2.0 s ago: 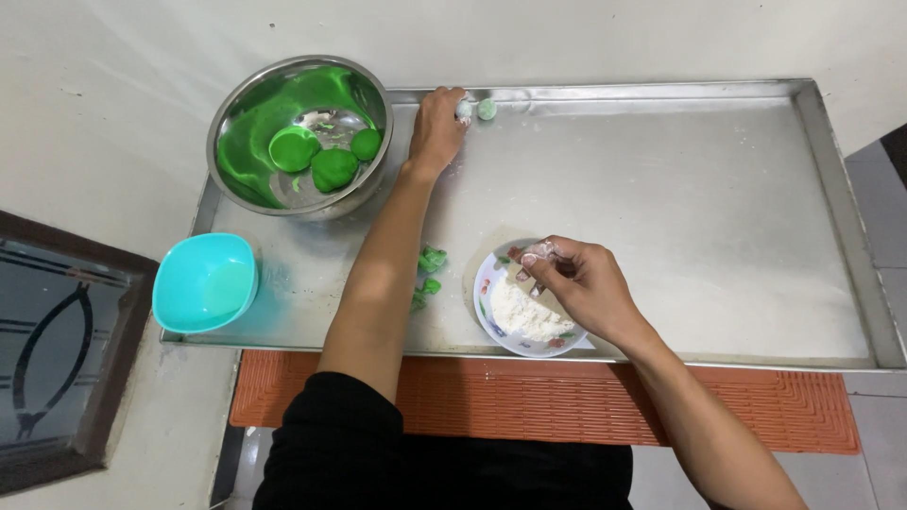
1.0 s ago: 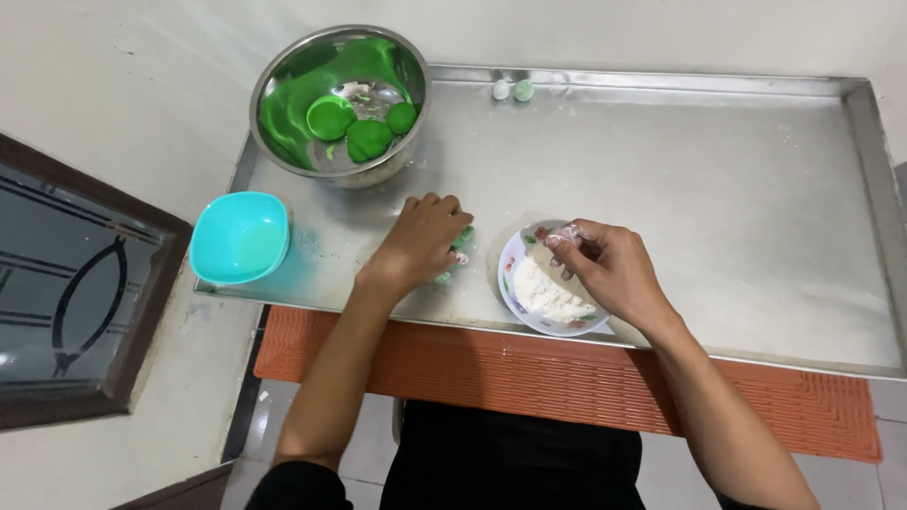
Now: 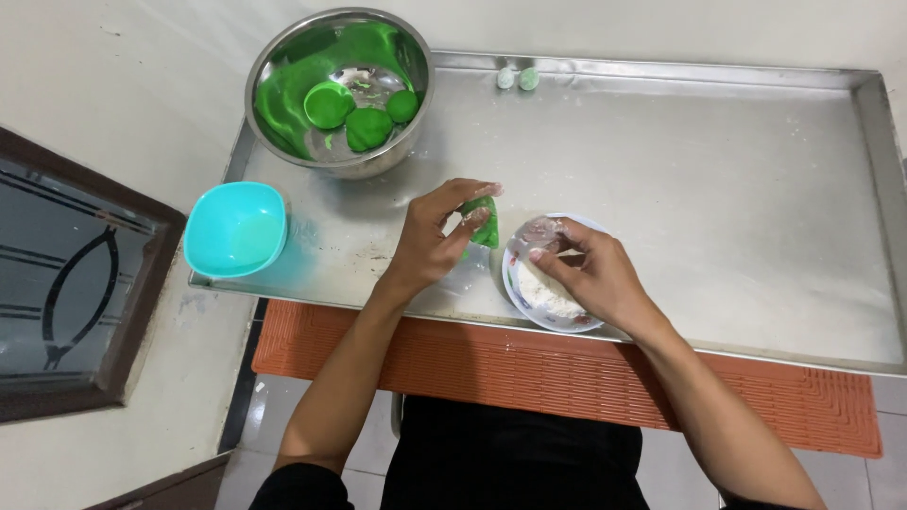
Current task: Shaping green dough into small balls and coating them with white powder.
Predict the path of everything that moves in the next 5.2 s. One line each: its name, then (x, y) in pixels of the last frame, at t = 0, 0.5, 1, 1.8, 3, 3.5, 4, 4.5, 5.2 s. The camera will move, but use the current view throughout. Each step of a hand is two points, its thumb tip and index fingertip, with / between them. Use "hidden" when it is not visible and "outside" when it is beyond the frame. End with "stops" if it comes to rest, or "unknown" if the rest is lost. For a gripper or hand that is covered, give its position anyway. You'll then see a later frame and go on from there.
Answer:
lumpy clump of green dough pieces: (482, 222) (522, 236) (504, 238) (451, 194) stops
smooth green dough piece: hidden hidden hidden (421, 176) (556, 227) (555, 230) (562, 247) (566, 252) (556, 259)
left hand: (488, 209)/(498, 188) (521, 233)/(528, 213) (504, 218)/(512, 200) (402, 161)/(418, 153) (548, 220)/(566, 218) (555, 222)/(572, 210) (569, 238)/(583, 214) (551, 231)/(581, 222) (560, 241)/(572, 228)
right hand: (531, 259)/(530, 231) (508, 263)/(518, 222) (511, 258)/(503, 228) (517, 243)/(504, 198) (535, 246)/(535, 231) (551, 245)/(555, 262) (564, 241)/(566, 279) (562, 238)/(561, 284) (573, 249)/(547, 252)

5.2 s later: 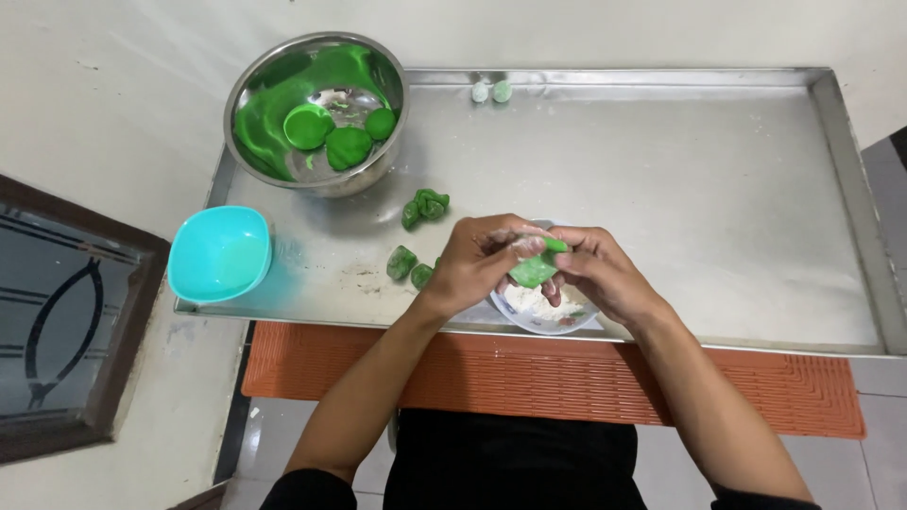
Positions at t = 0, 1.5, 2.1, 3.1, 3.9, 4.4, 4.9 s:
smooth green dough piece: (536, 264) (532, 234) (542, 244) (542, 245) (534, 236) (543, 243) (554, 233)
left hand: (537, 245)/(548, 232) (529, 223)/(541, 184) (529, 234)/(546, 216) (534, 222)/(545, 218) (521, 221)/(528, 222) (527, 232)/(545, 222) (543, 242)/(550, 203)
right hand: (551, 253)/(527, 257) (553, 227)/(546, 250) (540, 240)/(544, 259) (542, 250)/(544, 257) (546, 238)/(536, 236) (587, 207)/(541, 242) (553, 229)/(546, 229)

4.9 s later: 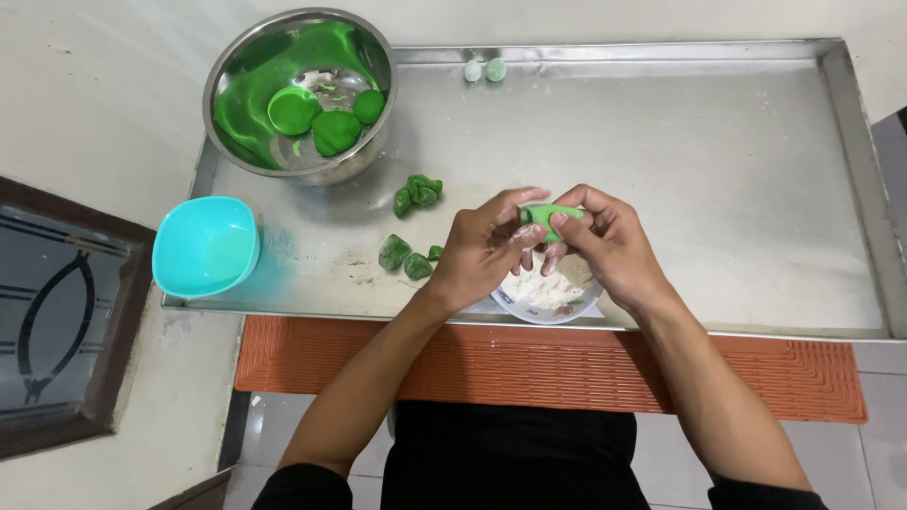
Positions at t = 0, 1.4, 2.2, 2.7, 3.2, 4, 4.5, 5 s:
smooth green dough piece: (550, 221) (544, 222) (562, 222) (558, 233) (531, 216) (554, 230) (544, 229) (558, 229)
left hand: (538, 231)/(545, 189) (552, 256)/(558, 180) (545, 243)/(553, 210) (533, 231)/(535, 246) (510, 208)/(518, 227) (539, 232)/(555, 203) (523, 222)/(547, 209) (544, 244)/(563, 196)
right hand: (549, 217)/(541, 217) (541, 217)/(522, 226) (550, 226)/(569, 283) (559, 219)/(558, 263) (529, 237)/(553, 216) (542, 235)/(547, 242) (545, 231)/(548, 242) (575, 213)/(572, 265)

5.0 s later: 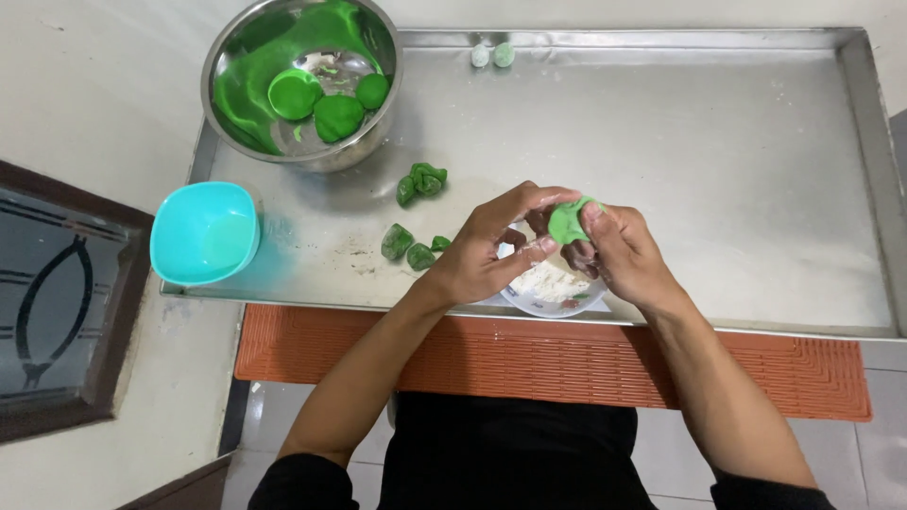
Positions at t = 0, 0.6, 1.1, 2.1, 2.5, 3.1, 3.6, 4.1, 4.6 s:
smooth green dough piece: (568, 221) (549, 215) (558, 214) (560, 207) (559, 212) (560, 217) (560, 218) (558, 236) (560, 236)
left hand: (555, 236)/(576, 187) (532, 203)/(547, 194) (548, 218)/(566, 194) (547, 216)/(563, 186) (566, 237)/(574, 182) (554, 235)/(566, 188) (551, 226)/(568, 193) (551, 239)/(572, 204) (554, 227)/(580, 225)
right hand: (586, 204)/(581, 257) (540, 243)/(542, 226) (572, 219)/(578, 246) (560, 220)/(567, 251) (562, 216)/(577, 248) (554, 223)/(568, 245) (553, 229)/(569, 240) (565, 229)/(581, 259) (542, 246)/(566, 261)

